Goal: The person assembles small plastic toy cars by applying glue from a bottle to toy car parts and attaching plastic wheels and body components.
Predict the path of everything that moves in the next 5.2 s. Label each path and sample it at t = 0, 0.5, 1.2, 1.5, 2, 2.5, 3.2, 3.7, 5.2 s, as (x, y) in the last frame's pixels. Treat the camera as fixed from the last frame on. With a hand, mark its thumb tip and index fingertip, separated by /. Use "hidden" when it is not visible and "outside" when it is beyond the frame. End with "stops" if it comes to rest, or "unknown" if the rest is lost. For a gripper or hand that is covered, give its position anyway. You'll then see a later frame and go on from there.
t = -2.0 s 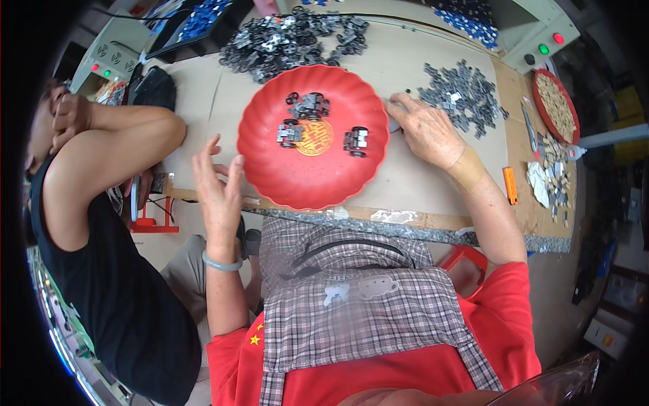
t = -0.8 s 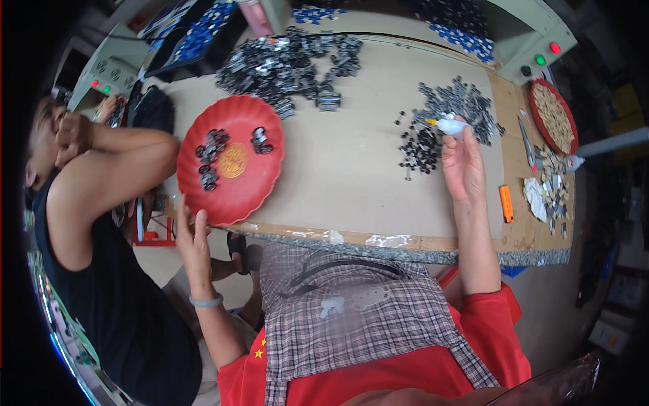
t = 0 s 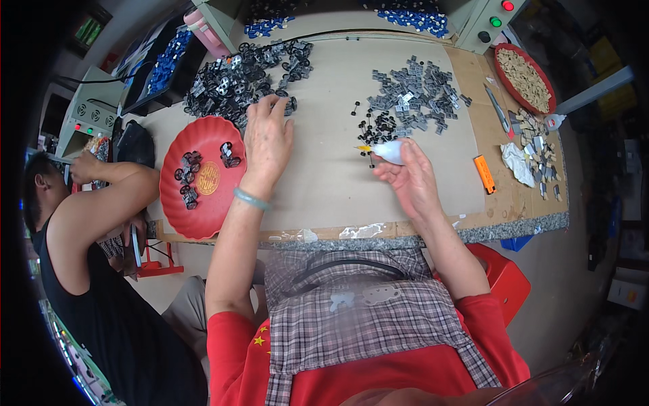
white glue bottle with yellow nozzle: (388, 151) (404, 157) (374, 188) (365, 192) (359, 201) (419, 175) (411, 181) (384, 214) (390, 176)
gray toy car chassis with black wheels: (285, 104) (307, 127) (333, 204) (332, 212) (332, 216) (338, 210) (338, 210) (346, 217) (330, 203)
left hand: (287, 121)/(285, 101) (305, 137)/(308, 128) (313, 205)/(319, 202) (321, 206)/(329, 196) (320, 210)/(328, 199) (324, 210)/(342, 185) (322, 206)/(333, 192) (336, 214)/(338, 180) (307, 194)/(332, 187)
right hand: (408, 142)/(393, 142) (424, 150)/(406, 148) (389, 183)/(372, 173) (370, 191)/(362, 179) (361, 201)/(356, 188) (420, 179)/(414, 158) (415, 187)/(406, 166) (366, 224)/(365, 207) (381, 173)/(386, 166)

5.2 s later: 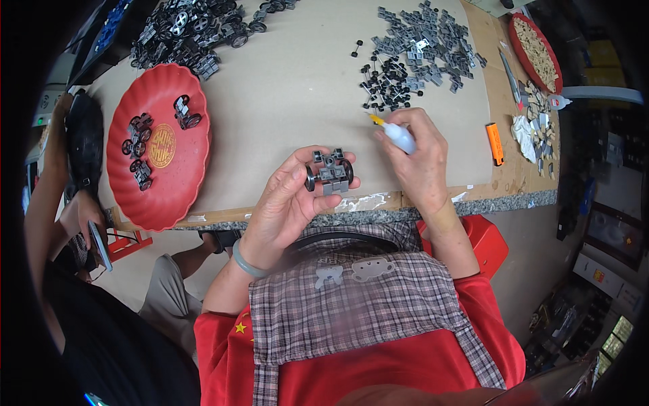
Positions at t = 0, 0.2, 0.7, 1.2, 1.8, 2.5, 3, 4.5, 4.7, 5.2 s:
white glue bottle with yellow nozzle: (399, 136) (387, 129) (414, 168) (403, 212) (387, 225) (372, 228) (397, 187) (391, 190) (395, 195) (398, 202)
gray toy car chassis with black wheels: (331, 172) (335, 175) (342, 180) (348, 201) (350, 209) (350, 204) (348, 203) (352, 204) (353, 207) (345, 213)
metal axle with two small black wheels: hidden hidden (377, 142) (359, 188) (361, 195) hidden hidden hidden hidden hidden
left hand: (299, 161)/(329, 149) (303, 162)/(334, 151) (310, 164)/(348, 152) (325, 174)/(360, 181) (344, 192)/(360, 190) (351, 188)/(360, 188) (340, 182)/(358, 179) (340, 197)/(351, 180) (341, 200)/(354, 182) (347, 206)/(356, 191)
right hand: (386, 131)/(395, 124) (383, 128)/(386, 116) (387, 158)/(383, 146) (377, 208)/(370, 200) (384, 210)/(374, 205) (381, 208)/(381, 207) (365, 199)/(363, 184) (364, 203)/(358, 187) (364, 202)/(361, 191) (362, 218)/(366, 201)

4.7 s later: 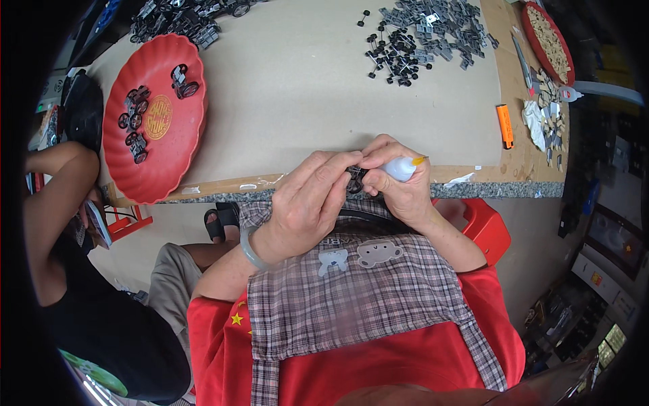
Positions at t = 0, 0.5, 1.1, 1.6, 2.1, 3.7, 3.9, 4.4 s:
white glue bottle with yellow nozzle: (401, 168) (403, 176) (401, 185) (392, 157) (368, 181) (388, 153) (389, 156) (388, 162)
gray toy car chassis with black wheels: (355, 179) (346, 185) (344, 191) (331, 170) (324, 160) (341, 178) (337, 177) (330, 181)
metal axle with two small black wheels: hidden hidden hidden (338, 161) (330, 149) hidden hidden (340, 171)
left hand: (342, 171)/(356, 152) (348, 179)/(358, 162) (355, 185)/(365, 175) (329, 167)/(337, 145) (320, 161)/(325, 140) (336, 174)/(344, 159) (331, 168)/(340, 153) (335, 173)/(342, 161)
right hand: (367, 175)/(364, 163) (364, 192)/(368, 174) (359, 209)/(368, 187) (346, 175)/(354, 155) (341, 159)/(346, 145) (352, 182)/(355, 165) (355, 179)/(354, 161) (351, 177)/(352, 170)

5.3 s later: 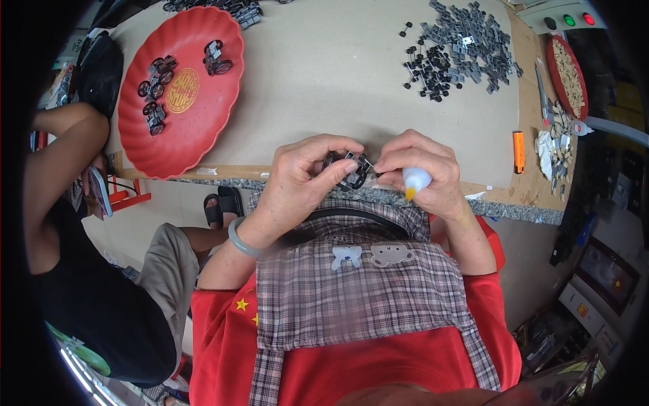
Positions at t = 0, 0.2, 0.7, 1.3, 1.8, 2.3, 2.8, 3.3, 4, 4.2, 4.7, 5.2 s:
white glue bottle with yellow nozzle: (416, 179) (414, 178) (424, 169) (413, 166) (411, 159) (428, 152) (416, 168) (397, 178) (411, 169) (412, 167) (411, 163) (412, 158)
gray toy car chassis with black wheels: (348, 170) (348, 181) (343, 195) (337, 204) (338, 200) (338, 173) (358, 157) (358, 163) (359, 168) (359, 172) (360, 177) (359, 171)
metal axle with two small black wheels: (370, 165) (373, 155) (365, 167) (370, 185) (371, 179) (383, 155) (375, 154) (372, 156) (373, 162) (372, 165) (372, 168) (368, 158)
left hand: (348, 167)/(353, 153) (358, 162)/(365, 152) (363, 174)/(366, 173) (365, 181)/(372, 194) (364, 172)/(372, 189) (347, 141)/(364, 151) (354, 163)/(363, 131) (361, 166)/(362, 145) (365, 164)/(364, 150) (366, 169)/(365, 155) (365, 175)/(366, 160) (360, 163)/(362, 149)
right hand: (376, 181)/(378, 166) (373, 174)/(380, 161) (380, 178)/(376, 161) (381, 186)/(371, 169) (377, 178)/(372, 164) (391, 164)/(391, 149) (385, 174)/(385, 154) (388, 174)/(383, 155) (376, 183)/(378, 157) (376, 187)/(379, 164) (380, 182)/(377, 167) (380, 172)/(376, 160)

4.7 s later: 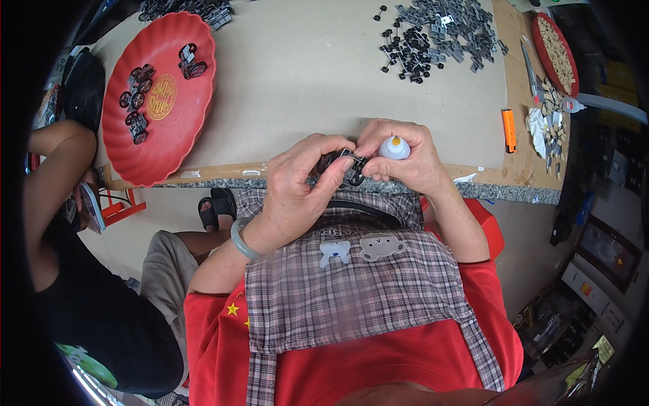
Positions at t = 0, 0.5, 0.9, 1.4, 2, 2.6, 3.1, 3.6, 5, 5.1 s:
white glue bottle with yellow nozzle: (394, 148) (394, 142) (392, 145) (390, 148) (376, 173) (372, 170) (371, 173) (372, 164) (380, 159) (377, 165)
gray toy car chassis with black wheels: (343, 166) (341, 160) (338, 163) (333, 158) (330, 156) (332, 160) (328, 156) (328, 151) (325, 153) (323, 154)
metal axle with two small black wheels: (354, 156) (349, 147) (347, 153) (342, 145) (338, 143) (338, 146) (336, 143) stops
left hand: (347, 164)/(348, 149) (341, 152)/(342, 138) (343, 161)/(340, 144) (337, 154)/(331, 138) (336, 156)/(332, 139) (338, 156)/(336, 141) (332, 152)/(330, 137) (337, 154)/(335, 128) (327, 151)/(330, 128) (327, 152)/(330, 129)
right hand: (363, 170)/(359, 155) (363, 159)/(358, 147) (360, 159)/(356, 151) (358, 151)/(351, 142) (354, 155)/(357, 138) (355, 154)/(355, 134) (352, 152)/(352, 135) (345, 149)/(356, 133) (344, 149)/(353, 137) (345, 152)/(354, 141)

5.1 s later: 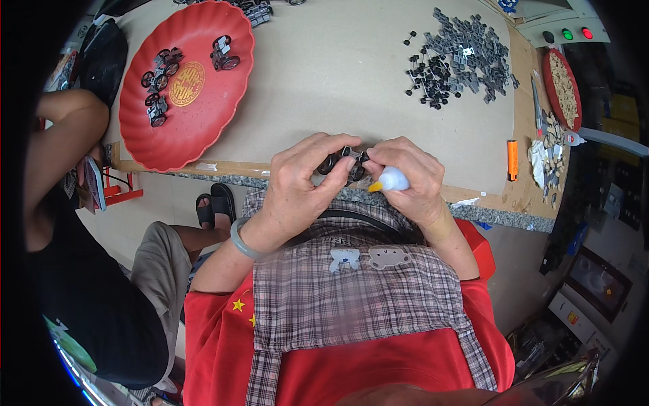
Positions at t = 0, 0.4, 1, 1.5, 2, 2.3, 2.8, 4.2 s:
white glue bottle with yellow nozzle: (392, 180) (401, 160) (402, 164) (402, 161) (400, 155) (407, 153) (401, 170) (411, 151)
gray toy car chassis with black wheels: (345, 163) (349, 166) (356, 175) (358, 180) (354, 178) (353, 166) (350, 166) (357, 167)
metal axle with two small black wheels: (355, 154) (359, 158) (366, 168) (367, 173) (362, 167) (357, 153) stops
left hand: (349, 162)/(354, 141) (351, 163)/(358, 144) (358, 175)/(370, 157) (360, 177)/(370, 164) (356, 175)/(365, 161) (352, 157)/(357, 141) (353, 163)/(354, 146) (354, 156)/(364, 144)
right hand: (364, 164)/(374, 155) (366, 171)/(370, 157) (368, 182)/(372, 165) (371, 181)/(373, 168) (372, 176)/(372, 163) (377, 168)/(372, 148) (373, 163)/(371, 152) (377, 155)/(373, 149)

